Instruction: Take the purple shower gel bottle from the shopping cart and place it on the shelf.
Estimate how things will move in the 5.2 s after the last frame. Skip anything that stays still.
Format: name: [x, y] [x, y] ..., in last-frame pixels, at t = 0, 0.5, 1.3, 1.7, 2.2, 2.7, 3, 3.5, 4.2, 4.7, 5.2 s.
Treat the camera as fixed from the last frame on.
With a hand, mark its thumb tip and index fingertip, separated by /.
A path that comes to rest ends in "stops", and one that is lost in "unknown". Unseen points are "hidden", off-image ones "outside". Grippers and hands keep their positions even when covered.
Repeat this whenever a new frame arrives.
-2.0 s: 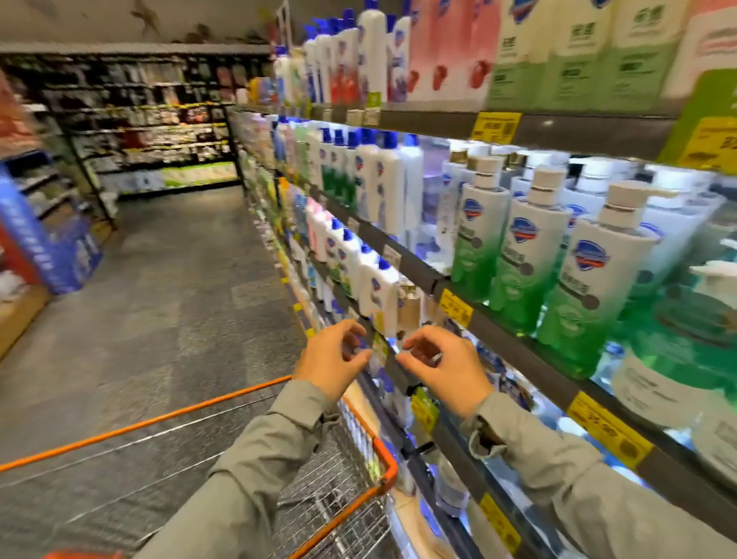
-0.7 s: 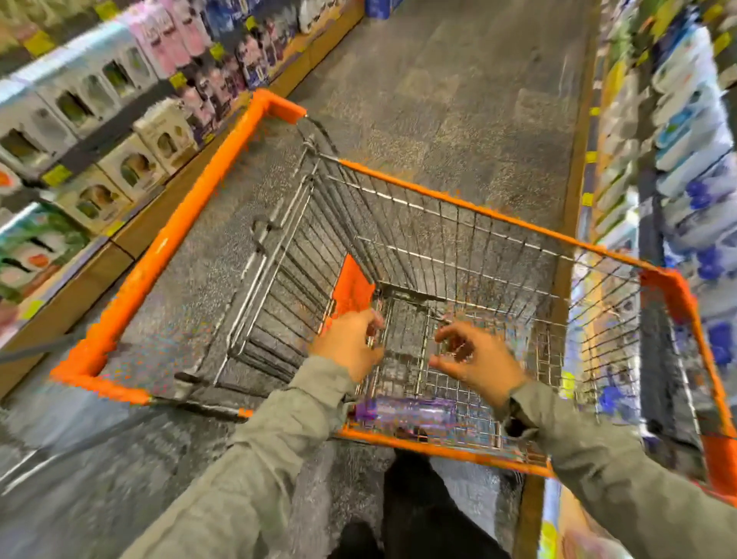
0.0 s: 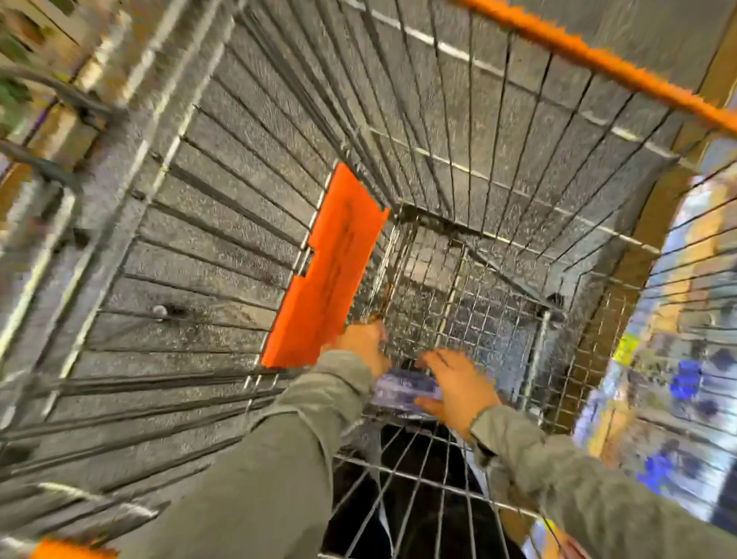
purple pump bottle: [417, 392] [416, 393] [430, 384] [449, 339] [505, 299] [652, 333] hidden hidden hidden hidden hidden
left hand: [385, 355]/[382, 341] [388, 361]/[387, 344] [389, 344]/[392, 327] [378, 287]/[399, 282] [411, 268]/[429, 268] [406, 239]/[433, 221] unknown
right hand: [413, 397]/[417, 354] [406, 399]/[407, 359] [419, 404]/[421, 352] [451, 364]/[470, 312] [481, 343]/[526, 279] [564, 415]/outside unknown

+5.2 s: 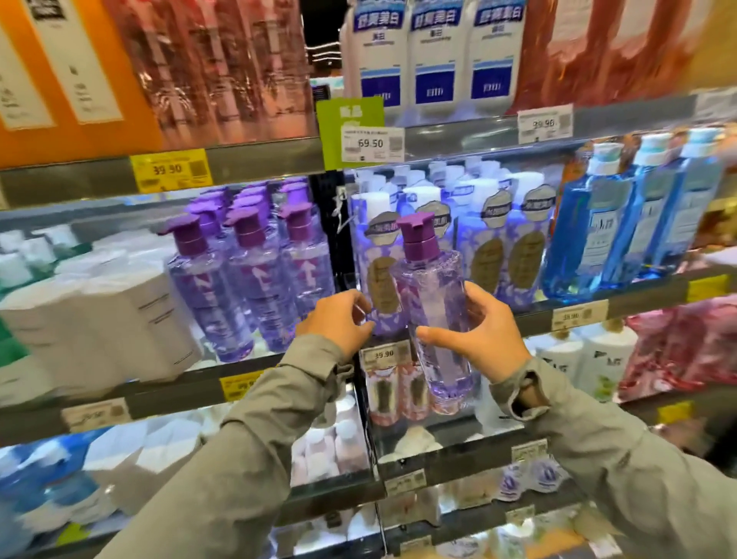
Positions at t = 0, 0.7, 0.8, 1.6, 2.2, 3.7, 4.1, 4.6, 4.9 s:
purple pump bottle: [435, 311] [390, 300] [384, 300] [352, 285] [348, 275] [318, 281] stops
purple pump bottle: [309, 267] [309, 267] [308, 273] [306, 266] [306, 256] [277, 215] stops
left hand: [370, 322]/[370, 315] [317, 325]/[316, 255] [319, 325]/[317, 252] [308, 311]/[300, 235] [297, 303]/[304, 248] [282, 282]/[258, 244] [279, 303]/[260, 247] [281, 313]/[258, 247] [284, 325]/[261, 249]
right hand: [420, 334]/[433, 286] [371, 321]/[389, 283] [367, 321]/[384, 285] [335, 306]/[347, 267] [331, 296]/[345, 260] [304, 299]/[321, 257] [314, 297]/[319, 259] [307, 292]/[330, 258] [305, 300]/[326, 262]

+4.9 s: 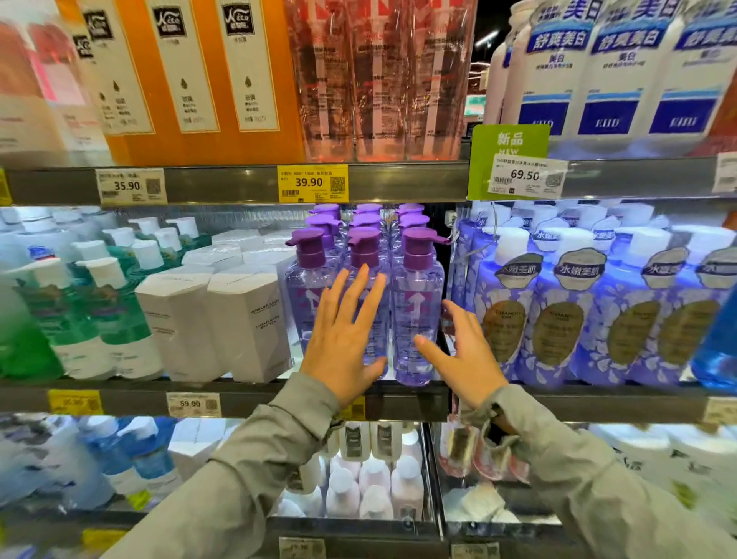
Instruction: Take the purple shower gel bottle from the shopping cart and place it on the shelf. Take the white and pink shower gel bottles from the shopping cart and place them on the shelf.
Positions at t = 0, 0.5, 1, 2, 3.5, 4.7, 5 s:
cream white pump bottle: [386, 440] [386, 440] [386, 440] [386, 440] [389, 407] [393, 420] [394, 425]
left hand: [387, 357]/[383, 274] [384, 382]/[371, 321] [347, 445]/[339, 394] [368, 462]/[361, 434] [376, 433]/[346, 398] [379, 448]/[350, 403] [375, 432]/[351, 414]
right hand: [415, 335]/[439, 295] [435, 379]/[444, 323] [403, 449]/[400, 396] [393, 481]/[392, 452] [378, 442]/[396, 420] [381, 457]/[390, 423] [384, 460]/[385, 433]

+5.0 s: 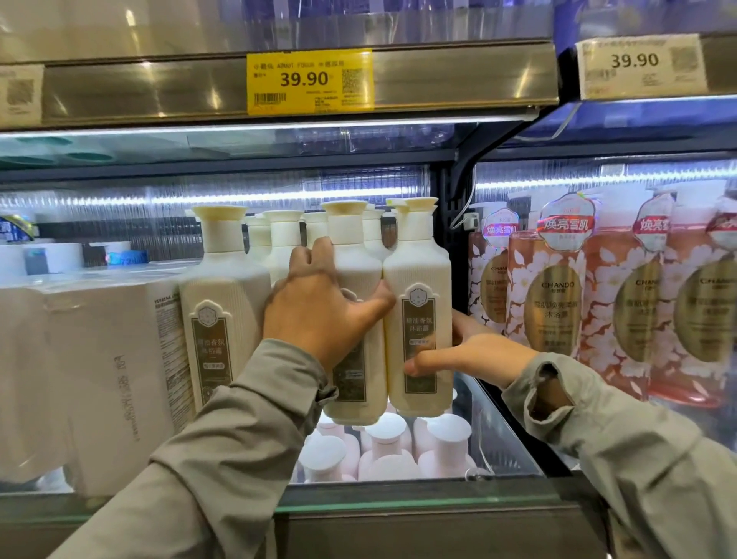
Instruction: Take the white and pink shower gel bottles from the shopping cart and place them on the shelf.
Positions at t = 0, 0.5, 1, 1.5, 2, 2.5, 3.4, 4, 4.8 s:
cream white pump bottle: [350, 313] [335, 324] [318, 327] [306, 322] stops
cream white pump bottle: [418, 309] [411, 316] [394, 321] [374, 316] stops
cream white pump bottle: [434, 284] [434, 284] [434, 284] [434, 284] [434, 284] [434, 284] [425, 287] [427, 289] [444, 304]
left hand: [388, 278]/[340, 257] [380, 285]/[319, 252] [359, 296]/[287, 272] [341, 289]/[261, 274] [351, 322]/[282, 263] [376, 345]/[349, 273] [423, 327]/[389, 248] [418, 328]/[386, 254] [413, 332]/[385, 252]
right hand: [405, 367]/[403, 321] [392, 385]/[394, 327] [387, 394]/[382, 334] [365, 380]/[369, 329] [367, 398]/[369, 325] [383, 364]/[382, 323] [408, 336]/[435, 291] [392, 342]/[430, 310] [412, 371]/[440, 325]

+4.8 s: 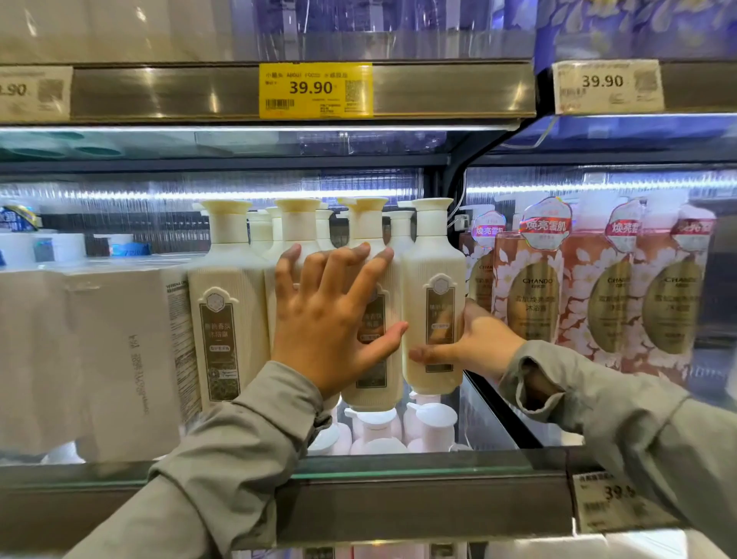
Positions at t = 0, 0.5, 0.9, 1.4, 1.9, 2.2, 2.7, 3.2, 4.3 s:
pink floral pump bottle: [666, 297] [666, 297] [666, 297] [666, 297] [666, 297] [666, 297] [655, 297] [649, 297] [691, 310]
left hand: [404, 321]/[380, 246] [404, 324]/[382, 248] [404, 326]/[370, 245] [440, 337]/[439, 286] [573, 345]/[544, 280] [575, 317]/[484, 259] [579, 308]/[488, 268] [582, 323]/[505, 279] [577, 338]/[523, 297]
right hand: [403, 359]/[430, 319] [409, 373]/[432, 329] [409, 371]/[430, 326] [435, 373]/[453, 313] [569, 367]/[556, 318] [591, 323]/[629, 291] [630, 308]/[692, 270] [624, 319]/[671, 277] [660, 341]/[697, 308]

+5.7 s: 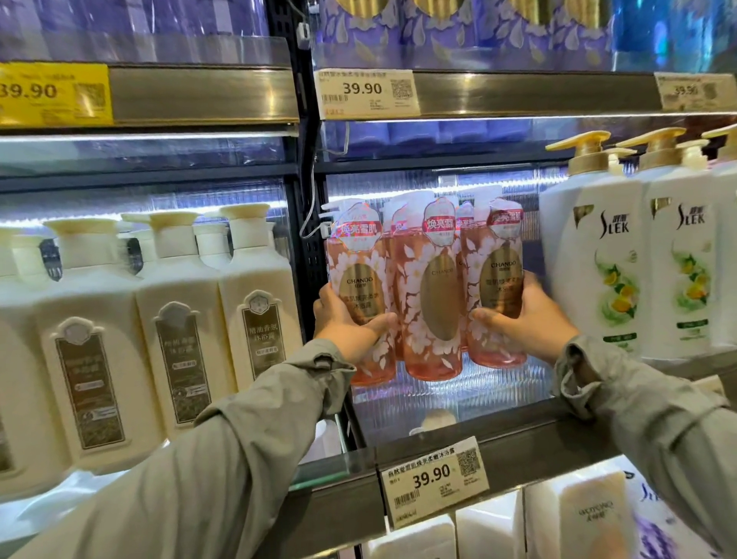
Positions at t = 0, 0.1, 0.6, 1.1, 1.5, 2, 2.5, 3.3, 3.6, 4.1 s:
pink floral pump bottle: [362, 295] [361, 294] [362, 297] [362, 296] [368, 302] [374, 308] stops
pink floral pump bottle: [432, 290] [432, 290] [432, 290] [432, 292] [442, 295] [450, 297] stops
pink floral pump bottle: [496, 282] [496, 281] [497, 276] [497, 276] [497, 276] [497, 276] [497, 276] [499, 284] [508, 285] [523, 290]
left hand: [393, 316]/[337, 287] [391, 314]/[339, 289] [390, 311]/[338, 287] [390, 311]/[335, 289] [403, 320]/[339, 299] [416, 335]/[362, 309] [440, 329]/[340, 261] [492, 349]/[461, 243] [495, 355]/[471, 245] [494, 353]/[473, 248]
right hand: [469, 310]/[498, 282] [469, 312]/[499, 282] [425, 312]/[451, 283] [402, 327]/[445, 303] [411, 334]/[455, 311] [419, 342]/[456, 301] [497, 313]/[517, 290] [469, 313]/[508, 283] [476, 316]/[515, 294] [489, 325]/[525, 294]

